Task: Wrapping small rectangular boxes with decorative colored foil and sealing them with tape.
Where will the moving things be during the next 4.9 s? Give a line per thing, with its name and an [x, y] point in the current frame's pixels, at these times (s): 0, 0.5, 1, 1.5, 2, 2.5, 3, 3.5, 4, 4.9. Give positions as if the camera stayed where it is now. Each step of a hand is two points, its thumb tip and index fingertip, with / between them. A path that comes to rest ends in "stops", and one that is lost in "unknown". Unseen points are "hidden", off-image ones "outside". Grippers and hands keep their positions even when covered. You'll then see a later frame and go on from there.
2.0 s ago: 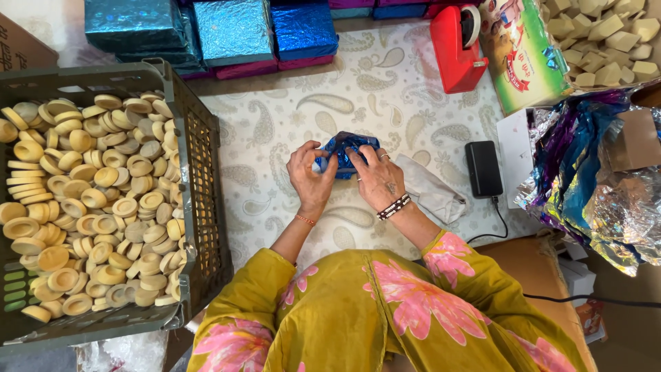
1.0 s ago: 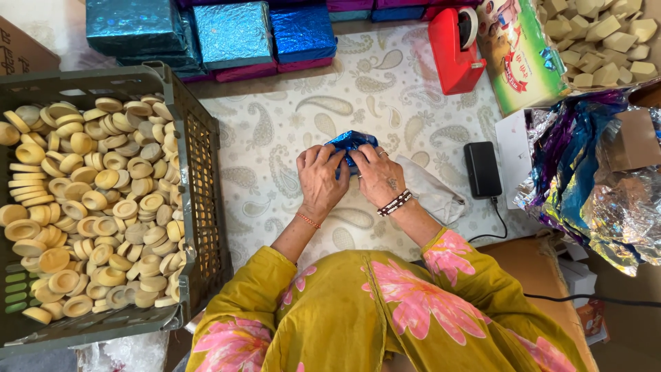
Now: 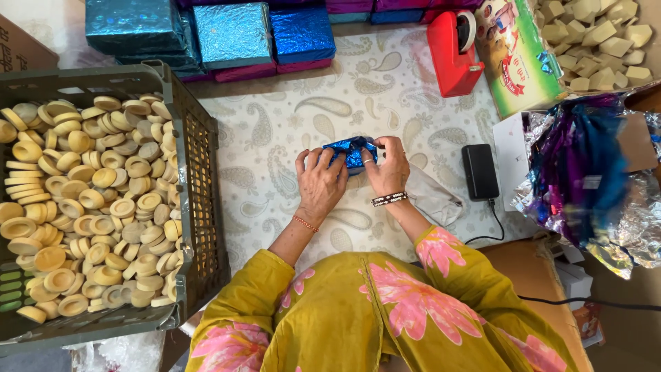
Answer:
left hand: [344, 165]/[343, 154] [343, 166]/[347, 152] [343, 165]/[347, 152] [348, 161]/[346, 153] [345, 157]/[338, 147] [343, 159]/[340, 130] [337, 163]/[343, 157] [343, 160]/[331, 133] [336, 165]/[344, 157] [337, 164]/[337, 158]
right hand: [364, 151]/[377, 143] [364, 159]/[379, 150] [361, 163]/[361, 155] [356, 158]/[358, 155] [353, 158]/[371, 122] [360, 158]/[361, 144] [369, 161]/[366, 152] [368, 160]/[366, 145] [371, 159]/[365, 155] [360, 164]/[362, 146]

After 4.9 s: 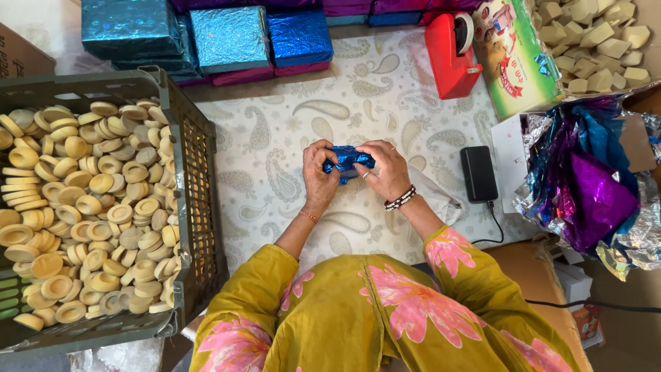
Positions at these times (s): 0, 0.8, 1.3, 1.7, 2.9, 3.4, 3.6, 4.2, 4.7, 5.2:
left hand: [335, 167]/[334, 161] [337, 165]/[332, 153] [341, 165]/[333, 144] [337, 163]/[335, 148] [344, 180]/[344, 167] [342, 176]/[343, 168] [341, 177]/[343, 166] [330, 175]/[345, 165] stops
right hand: [357, 167]/[359, 149] [350, 166]/[355, 150] [353, 162]/[359, 152] [364, 160]/[365, 155] [371, 177]/[368, 169] [362, 175]/[359, 156] [365, 171]/[359, 157] [397, 153]/[395, 146] [373, 162]/[370, 150] [383, 166]/[374, 158]

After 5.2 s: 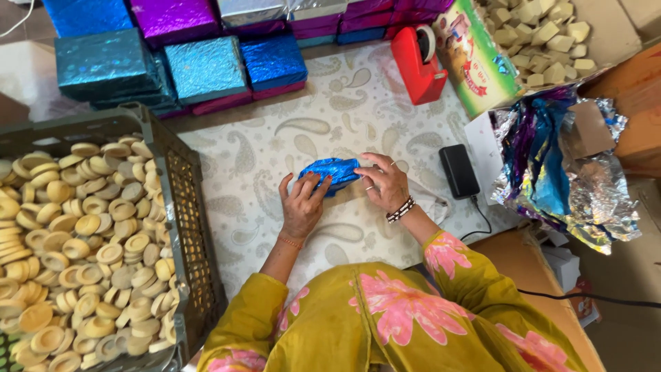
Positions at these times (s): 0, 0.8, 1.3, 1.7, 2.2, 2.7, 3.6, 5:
red tape dispenser: [418, 65] [420, 64] [424, 69] [430, 90] stops
right hand: [367, 177]/[357, 170] [428, 85]/[456, 74] [425, 92]/[444, 87] [428, 115]/[449, 111] [447, 107]/[449, 106] [443, 109]/[442, 107] [446, 119]/[451, 114] [446, 111]/[447, 108]

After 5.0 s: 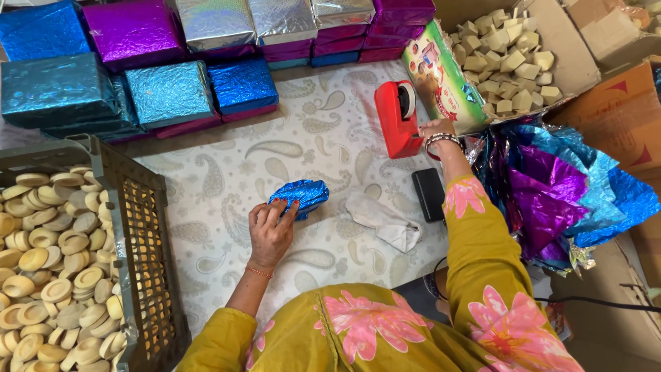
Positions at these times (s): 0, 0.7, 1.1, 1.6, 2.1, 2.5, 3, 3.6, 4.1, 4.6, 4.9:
right hand: [419, 130]/[420, 127] [416, 139]/[422, 138] [431, 137]/[424, 142] [437, 131]/[419, 144] [417, 141]/[417, 143] [416, 141]/[418, 145] [417, 141]/[418, 146] [356, 174]/[354, 174] [311, 196]/[316, 200] [311, 199]/[324, 212] [314, 199]/[319, 209]

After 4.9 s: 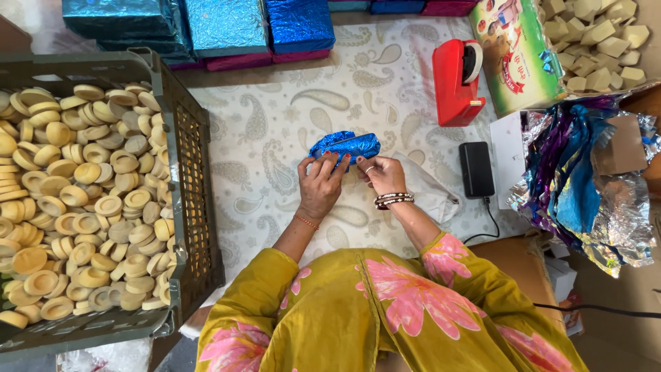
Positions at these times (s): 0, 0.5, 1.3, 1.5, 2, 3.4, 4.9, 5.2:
small box wrapped in blue foil: [345, 148] [346, 152] [344, 153] [334, 140] [358, 140] [359, 162] [360, 156] [361, 156]
left hand: [338, 169]/[347, 157] [343, 170]/[345, 154] [341, 170]/[324, 143] [326, 155]/[307, 140] [328, 162]/[329, 154] [338, 150]/[342, 143] [340, 143]/[326, 125] [358, 189]/[328, 134]
right hand: [359, 159]/[361, 171] [374, 176]/[373, 186] [382, 186]/[380, 192] [381, 188]/[378, 193] [370, 169]/[365, 165] [373, 181]/[373, 144] [371, 172]/[381, 138] [369, 174]/[383, 136]

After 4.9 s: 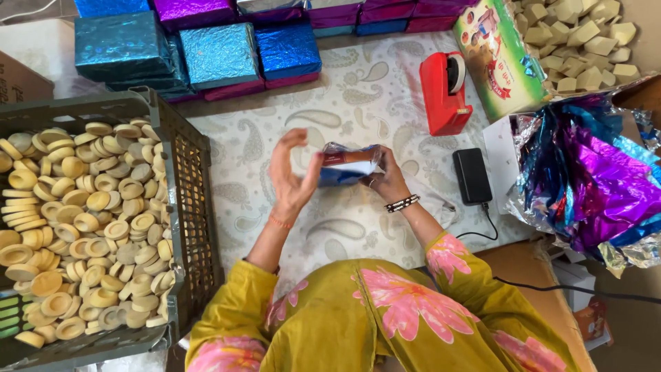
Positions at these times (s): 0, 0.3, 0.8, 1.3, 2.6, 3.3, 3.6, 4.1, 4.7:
left hand: [319, 154]/[304, 139] [345, 197]/[309, 147] [339, 172]/[317, 142] [339, 169]/[326, 147] [336, 173]/[333, 174] [341, 166]/[334, 158] [340, 165]/[334, 156] stops
right hand: [362, 181]/[369, 148] [359, 183]/[369, 145] [351, 172]/[356, 151] [348, 166]/[353, 156] [351, 163]/[354, 156] [351, 166]/[361, 149] [363, 171]/[375, 162] [358, 165]/[358, 158] [354, 163]/[363, 153]

